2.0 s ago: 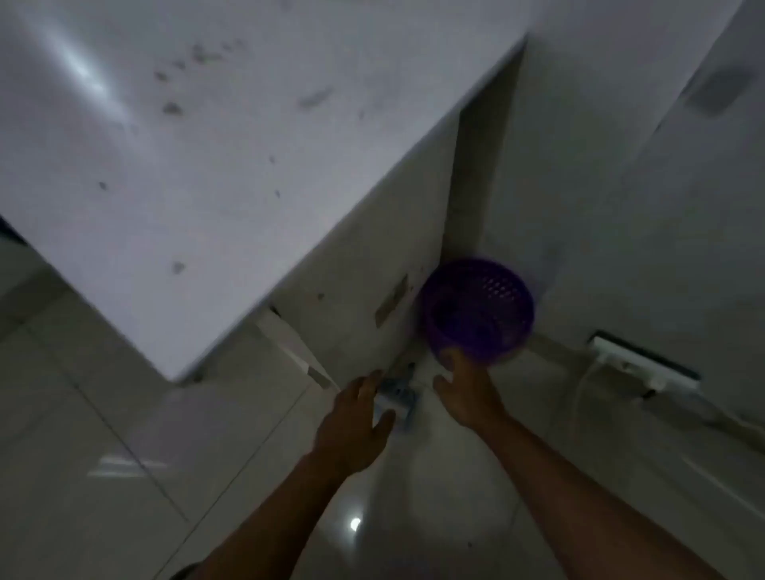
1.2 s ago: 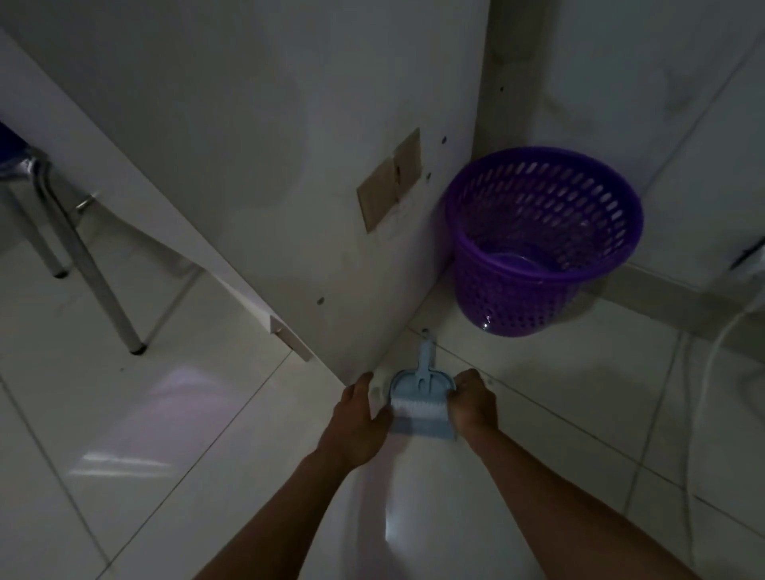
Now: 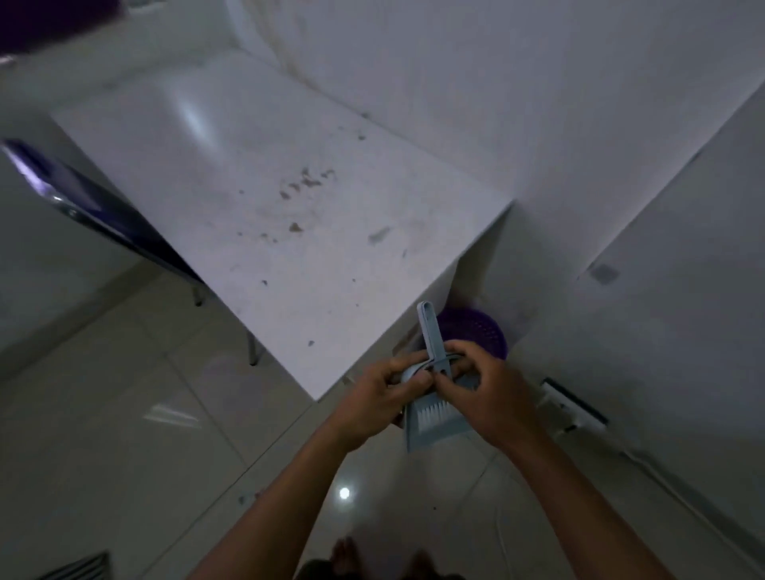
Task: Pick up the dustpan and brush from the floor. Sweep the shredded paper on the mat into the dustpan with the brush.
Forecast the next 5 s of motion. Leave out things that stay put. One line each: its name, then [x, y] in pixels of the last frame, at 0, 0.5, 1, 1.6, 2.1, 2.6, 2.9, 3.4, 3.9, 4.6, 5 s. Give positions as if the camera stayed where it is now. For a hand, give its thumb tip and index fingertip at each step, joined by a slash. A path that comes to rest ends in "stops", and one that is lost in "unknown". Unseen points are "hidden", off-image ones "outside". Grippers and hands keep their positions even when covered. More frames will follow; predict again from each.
small blue dustpan: [433, 421] outside outside outside outside outside outside outside outside outside outside
small blue hand brush: [439, 373] [161, 351] outside outside outside outside outside outside outside outside outside
left hand: [431, 374]/[441, 353] [105, 368]/[96, 351] outside outside outside outside outside outside outside outside outside
right hand: [434, 377]/[440, 347] [178, 334]/[205, 322] outside outside outside outside outside outside outside outside outside

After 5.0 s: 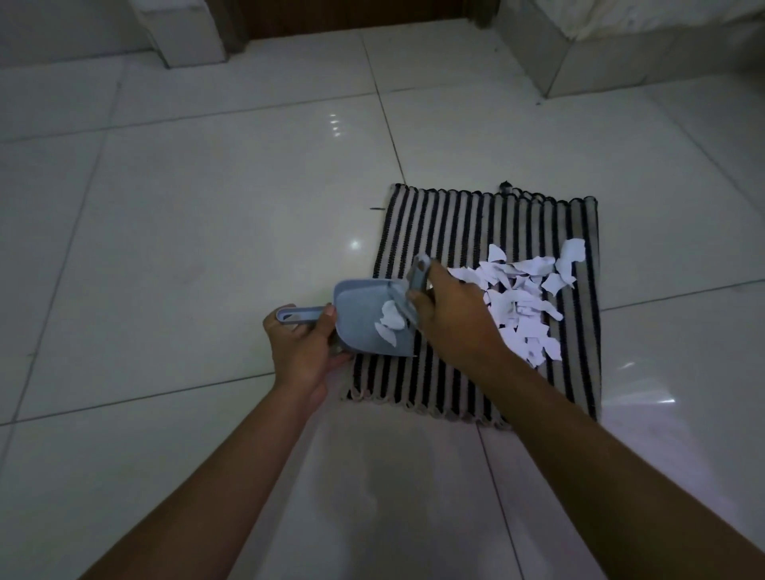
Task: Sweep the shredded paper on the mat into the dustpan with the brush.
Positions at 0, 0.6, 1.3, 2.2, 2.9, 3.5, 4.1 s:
small blue dustpan: [368, 316] [375, 323] [384, 301] [381, 338] [390, 349] [413, 367] [415, 361]
small blue hand brush: [410, 295] [432, 313] [469, 268] [461, 329] [459, 341] [541, 388] [466, 370]
left hand: [337, 310]/[308, 308] [346, 318]/[319, 315] [353, 288]/[321, 282] [345, 331]/[311, 326] [356, 344]/[325, 336] [378, 361]/[344, 351] [385, 353]/[353, 345]
right hand: [412, 283]/[411, 270] [436, 303]/[437, 289] [477, 255]/[480, 236] [460, 331]/[462, 317] [471, 328]/[472, 321] [549, 384]/[550, 368] [474, 366]/[476, 347]

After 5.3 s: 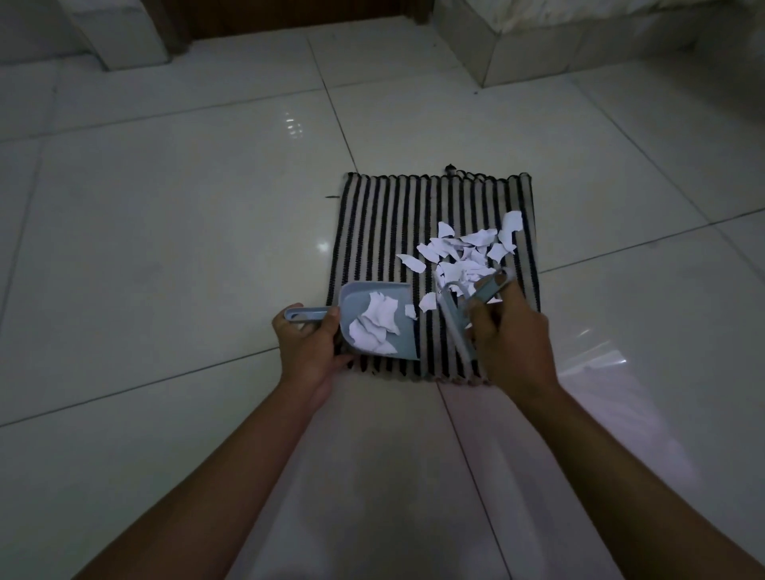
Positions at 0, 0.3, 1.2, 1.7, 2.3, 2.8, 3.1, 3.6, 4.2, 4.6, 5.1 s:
small blue dustpan: [373, 318] [379, 306] [377, 315] [375, 300] [396, 329] [400, 335] [401, 331] [392, 320] [388, 309] [403, 321] [402, 324]
small blue hand brush: [461, 311] [437, 302] [418, 310] [430, 290] [509, 325] [499, 332] [484, 329] [482, 305] [499, 297] [465, 327] [459, 327]
left hand: [343, 311]/[314, 309] [348, 296]/[319, 293] [348, 311]/[319, 306] [348, 290]/[320, 286] [363, 322]/[334, 316] [365, 326]/[334, 321] [368, 321]/[338, 315] [361, 312]/[332, 309] [355, 297]/[321, 287] [371, 309]/[342, 302] [370, 315]/[341, 310]
right hand: [475, 295]/[478, 286] [445, 294]/[446, 282] [426, 298]/[424, 292] [435, 276]/[431, 262] [524, 311]/[527, 304] [509, 324]/[507, 313] [495, 316]/[494, 310] [494, 289]/[495, 282] [512, 278]/[518, 270] [475, 313]/[478, 308] [467, 315]/[468, 309]

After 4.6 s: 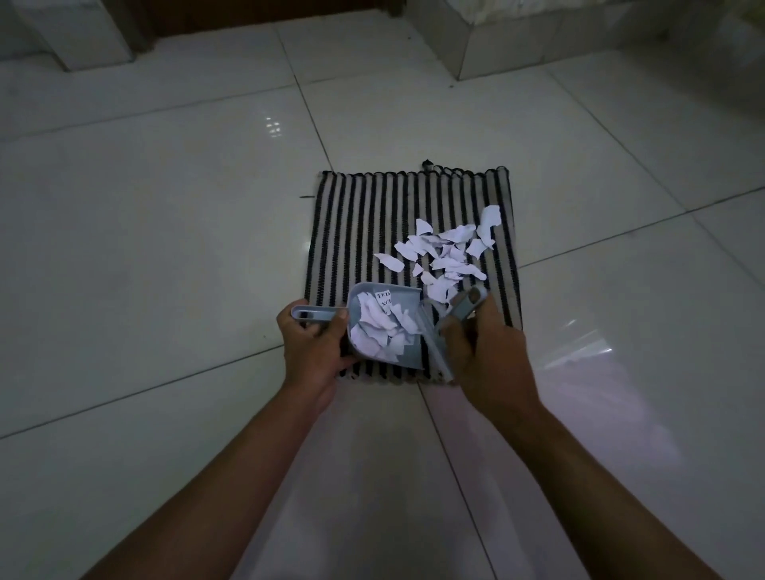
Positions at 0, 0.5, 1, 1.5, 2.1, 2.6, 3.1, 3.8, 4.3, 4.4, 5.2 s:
small blue dustpan: [381, 323] [380, 326] [392, 327] [380, 325] [382, 323] [382, 320] [382, 312] [385, 311] [384, 307] [384, 310] [390, 322]
small blue hand brush: [442, 328] [435, 327] [454, 330] [457, 323] [494, 305] [478, 305] [471, 293] [436, 304] [452, 300] [473, 294] [437, 314]
white shredded paper pieces: [446, 255] [446, 255] [446, 255] [446, 255] [446, 255] [446, 255] [389, 314] [391, 314] [389, 310] [389, 312] [391, 320]
left hand: [347, 312]/[317, 306] [347, 318]/[317, 314] [357, 320]/[325, 316] [346, 316]/[315, 313] [347, 312]/[319, 307] [346, 310]/[318, 306] [348, 302]/[319, 300] [350, 303]/[322, 298] [351, 296]/[322, 291] [352, 298]/[323, 295] [358, 318]/[330, 316]
right hand: [451, 313]/[455, 307] [443, 315]/[444, 308] [458, 319]/[462, 312] [468, 306]/[470, 305] [506, 289]/[510, 284] [488, 287]/[491, 276] [479, 277]/[482, 264] [443, 289]/[447, 278] [460, 289]/[459, 275] [481, 279]/[483, 261] [440, 302]/[448, 299]

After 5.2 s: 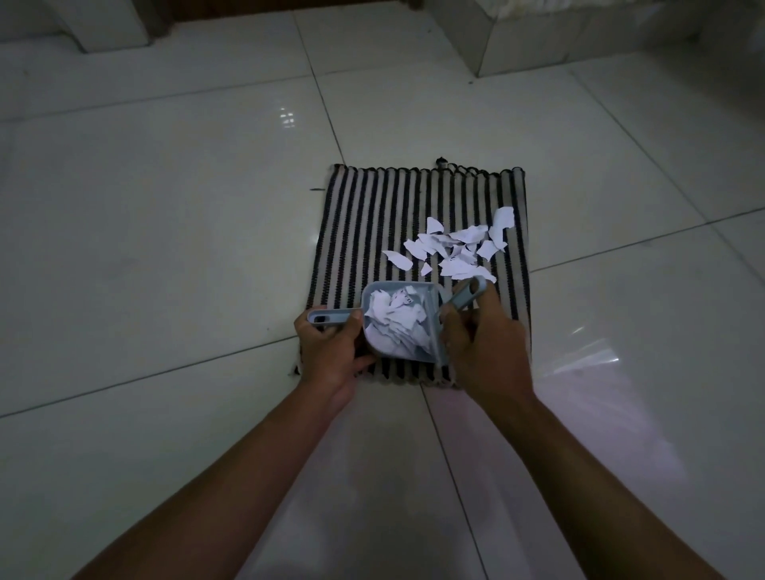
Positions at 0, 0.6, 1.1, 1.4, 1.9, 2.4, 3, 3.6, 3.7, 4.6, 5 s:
small blue dustpan: [396, 321] [356, 285] [343, 279] [351, 291] [355, 294] [356, 284] [363, 277] [347, 281] [354, 282] [372, 287] [389, 281]
small blue hand brush: [445, 316] [438, 262] [404, 246] [431, 265] [425, 276] [439, 250] [450, 249] [433, 258] [412, 261] [424, 278] [461, 266]
white shredded paper pieces: [397, 319] [356, 282] [342, 275] [352, 286] [355, 288] [356, 278] [367, 270] [348, 275] [358, 276] [373, 281] [391, 277]
left hand: [363, 315]/[334, 312] [325, 282]/[296, 280] [312, 273]/[281, 272] [316, 282]/[287, 278] [319, 285]/[290, 280] [322, 276]/[294, 274] [328, 264]/[299, 259] [315, 270]/[283, 266] [319, 270]/[289, 265] [337, 278]/[308, 271] [354, 271]/[323, 262]
right hand: [449, 304]/[457, 301] [439, 254]/[443, 238] [409, 238]/[405, 224] [433, 247]/[435, 233] [431, 260]/[438, 244] [446, 234]/[448, 217] [458, 233]/[458, 220] [437, 247]/[438, 231] [418, 253]/[419, 241] [431, 269]/[431, 255] [471, 267]/[469, 254]

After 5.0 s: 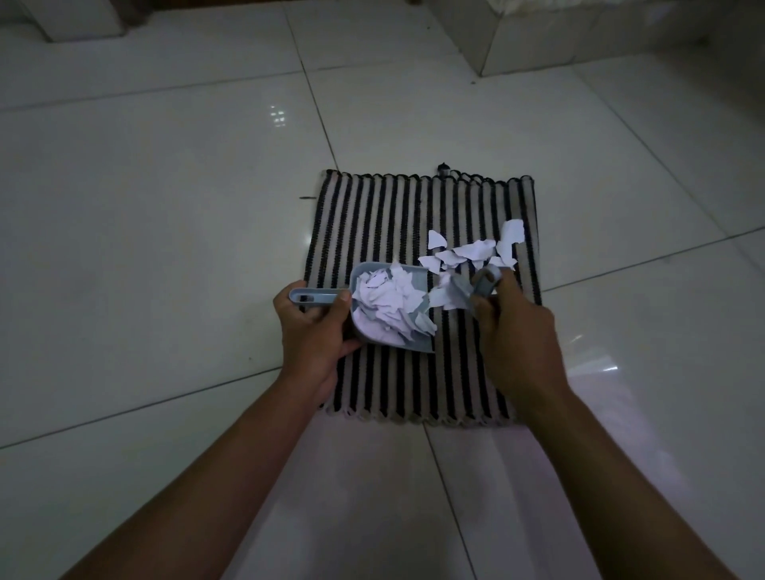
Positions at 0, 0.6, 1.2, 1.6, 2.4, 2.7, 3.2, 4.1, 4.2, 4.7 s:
small blue dustpan: [387, 305] [382, 307] [395, 318] [398, 307] [374, 270] [374, 265] [379, 284] [380, 275] [379, 270] [374, 287]
small blue hand brush: [471, 291] [437, 302] [474, 298] [478, 305] [473, 254] [435, 258] [435, 283] [471, 219] [453, 205] [479, 275]
white shredded paper pieces: [391, 304] [384, 306] [398, 317] [401, 306] [376, 270] [376, 266] [383, 284] [385, 273] [384, 267] [380, 286]
left hand: [348, 294]/[313, 282] [342, 295]/[306, 283] [355, 309]/[324, 301] [360, 299]/[327, 292] [338, 266]/[306, 261] [338, 251]/[307, 244] [342, 267]/[311, 260] [345, 270]/[313, 263] [344, 263]/[312, 259] [336, 273]/[306, 266]
right hand: [482, 293]/[480, 277] [449, 300]/[449, 282] [485, 291]/[488, 271] [483, 302]/[483, 287] [484, 238]/[487, 218] [444, 260]/[439, 235] [440, 269]/[442, 256] [483, 199]/[488, 175] [466, 195]/[465, 168] [490, 263]/[489, 251]

